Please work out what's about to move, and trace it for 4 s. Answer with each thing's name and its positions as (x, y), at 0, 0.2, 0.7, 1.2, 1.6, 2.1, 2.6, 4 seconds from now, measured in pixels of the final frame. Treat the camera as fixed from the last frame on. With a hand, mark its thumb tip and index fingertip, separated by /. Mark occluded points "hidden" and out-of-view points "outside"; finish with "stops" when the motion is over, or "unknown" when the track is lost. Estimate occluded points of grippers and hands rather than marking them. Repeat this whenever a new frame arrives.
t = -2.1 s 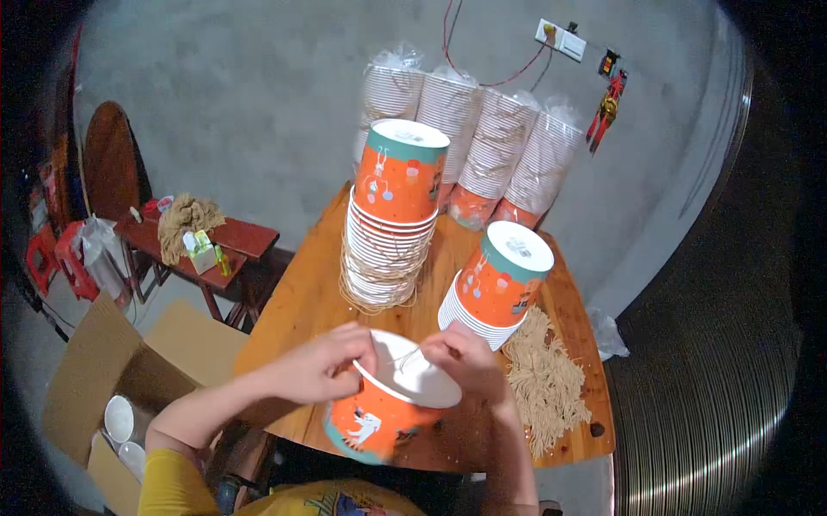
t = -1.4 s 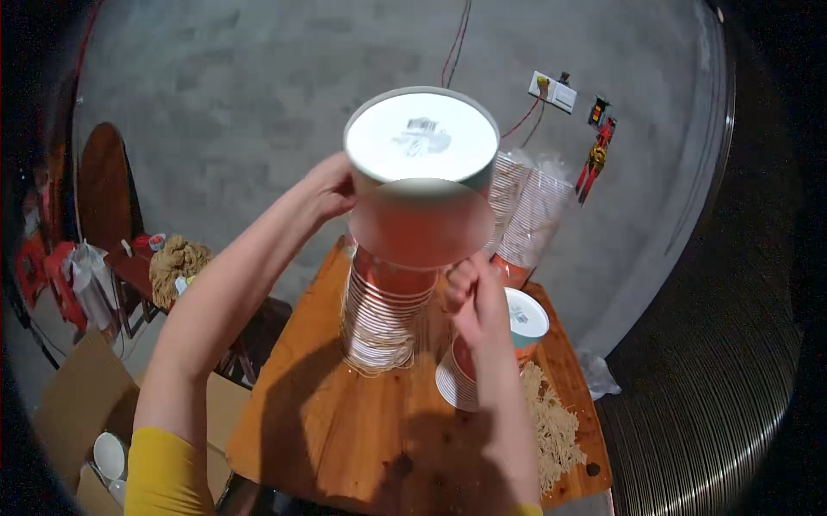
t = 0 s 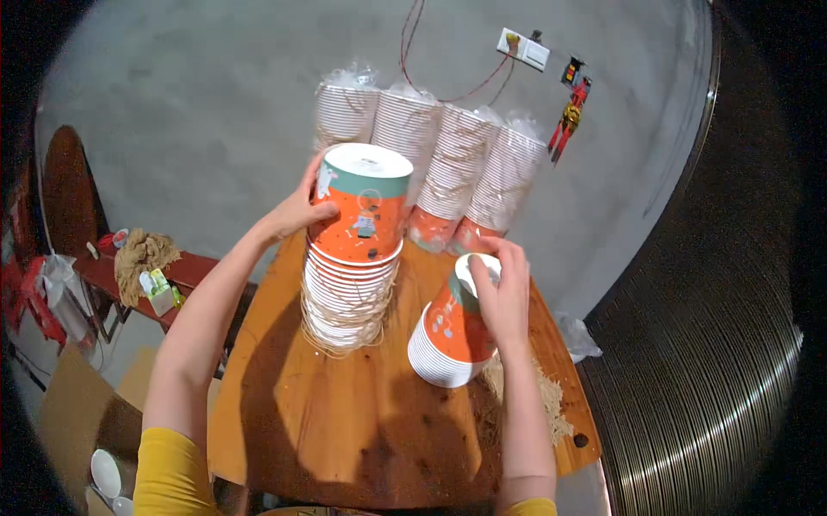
orange and teal paper bucket: (360, 206) (359, 211) (354, 208) (358, 202) (368, 134) (365, 198) (367, 219) (367, 219)
orange and teal paper bucket: (467, 311) (466, 316) (470, 315) (477, 318) (476, 317) (479, 318) (526, 284) (381, 403)
left hand: (339, 209)/(328, 150) (330, 227)/(318, 183) (325, 259)/(295, 212) (363, 187)/(334, 138) (367, 105)/(335, 80) (368, 188)/(344, 134) (369, 264)/(357, 236) (394, 436)/(382, 436)
right hand: (473, 261)/(485, 242) (470, 298)/(493, 268) (467, 303)/(477, 284) (463, 312)/(474, 289) (462, 311)/(473, 289) (465, 310)/(470, 293) (529, 276)/(535, 254) (385, 453)/(387, 435)

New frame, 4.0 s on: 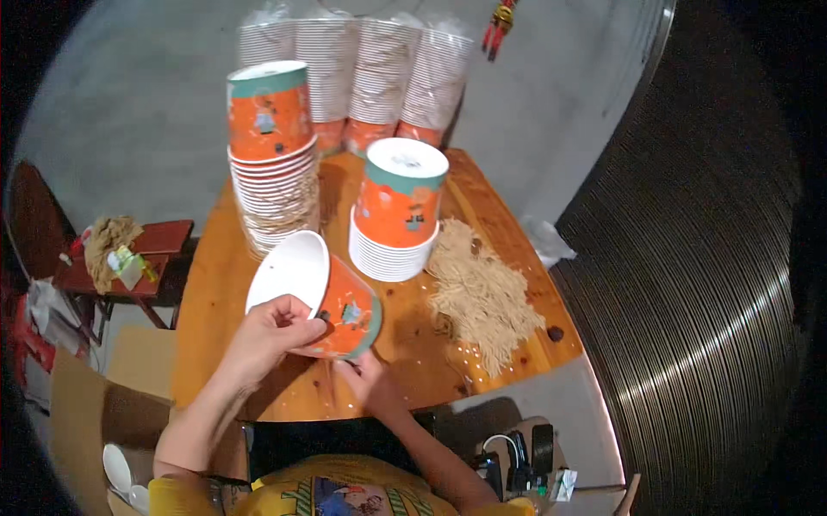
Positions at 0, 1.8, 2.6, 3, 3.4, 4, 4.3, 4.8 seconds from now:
orange and teal paper bucket: (317, 299) (342, 281) stops
piece of jute twine: hidden hidden (409, 343) (378, 375) (371, 348) (376, 336) (375, 333) (383, 320)
left hand: (319, 322)/(307, 324) (389, 308)/(361, 312) (380, 388)/(380, 370) (367, 384)/(363, 378) (364, 327)/(365, 307) (358, 321)/(363, 307) (360, 323)/(365, 306) (362, 322)/(358, 305)
right hand: (339, 362)/(340, 343) (444, 356)/(454, 353) (388, 365)/(392, 366) (365, 381)/(373, 362) (379, 363)/(382, 358) (383, 347)/(384, 341) (387, 339)/(389, 334) (385, 331)/(389, 332)

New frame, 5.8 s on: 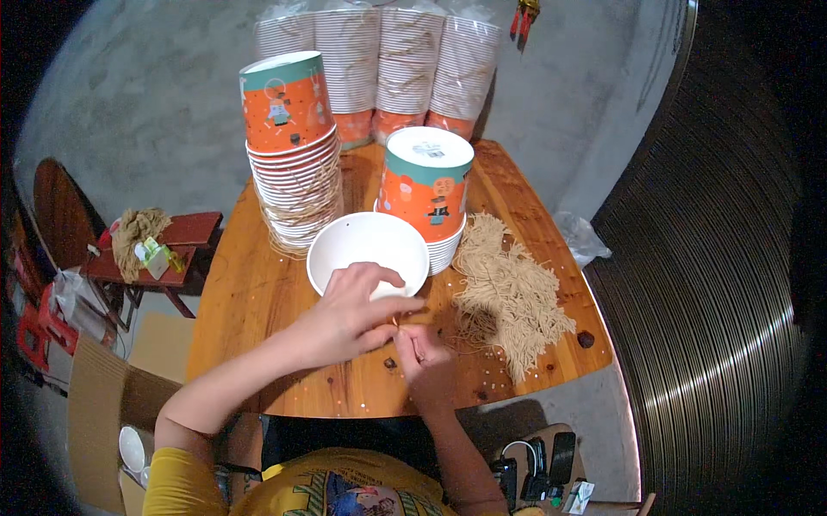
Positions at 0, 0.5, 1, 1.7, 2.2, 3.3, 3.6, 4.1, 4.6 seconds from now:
orange and teal paper bucket: (368, 267) (368, 267) (368, 267) (363, 270) (339, 290) (356, 289) (360, 285) (364, 289) (379, 300)
piece of jute twine: (397, 324) (387, 357) (395, 356) (406, 354) (388, 325) (404, 333) (401, 304) (414, 293) (411, 313)
left hand: (390, 328)/(410, 302) (371, 365)/(374, 352) (334, 399)/(336, 386) (365, 330)/(381, 311) (353, 322)/(363, 297) (387, 302)/(382, 295) (397, 316)/(402, 294) (409, 313)/(407, 315) (412, 307)/(418, 312)
right hand: (402, 333)/(401, 332) (392, 358)/(388, 364) (375, 399)/(372, 398) (405, 360)/(408, 355) (379, 324)/(387, 321) (414, 319)/(417, 317) (403, 309)/(399, 313) (420, 305)/(419, 305) (423, 322)/(427, 318)

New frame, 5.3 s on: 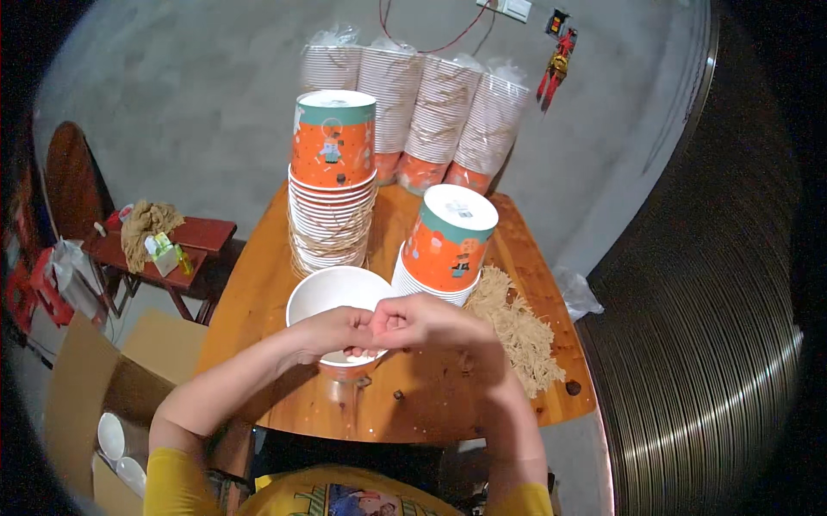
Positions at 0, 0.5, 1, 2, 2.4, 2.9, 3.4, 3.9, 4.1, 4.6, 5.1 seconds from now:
orange and teal paper bucket: (341, 320) (347, 318) (348, 319) (353, 317) stops
piece of jute twine: (371, 338) (403, 328) (391, 347) (399, 333) (405, 340) (394, 345) (399, 337) (387, 343) stops
left hand: (382, 344)/(383, 346) (391, 345)/(394, 353) (394, 341)/(395, 348) (393, 350)/(395, 350) (396, 342)/(401, 352) (395, 338)/(397, 350) (388, 348)/(399, 333) (383, 347)/(388, 334) (380, 348)/(377, 340) stops
right hand: (377, 341)/(385, 340) (407, 310)/(402, 311) (389, 361)/(399, 360) (408, 329)/(404, 329) (422, 330)/(417, 328) (399, 353)/(405, 348) (413, 341)/(413, 337) (395, 344)/(399, 345) stops

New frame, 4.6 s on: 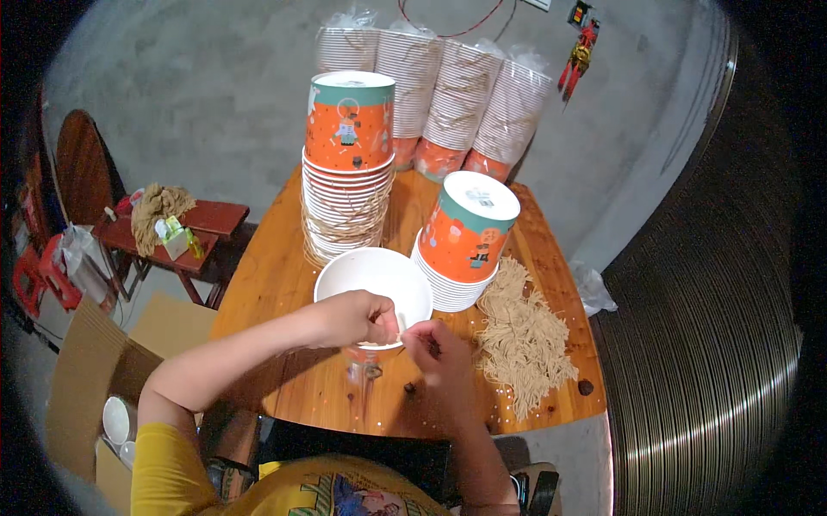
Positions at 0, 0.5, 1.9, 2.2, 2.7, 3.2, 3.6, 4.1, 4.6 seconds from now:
left hand: (391, 338)/(387, 335) (390, 335)/(392, 335) (394, 334)/(389, 324) (390, 328)/(385, 323) (393, 324)/(388, 318) (394, 328)/(396, 313) (401, 325)/(403, 311) (406, 326)/(404, 316) (390, 325)/(396, 315)

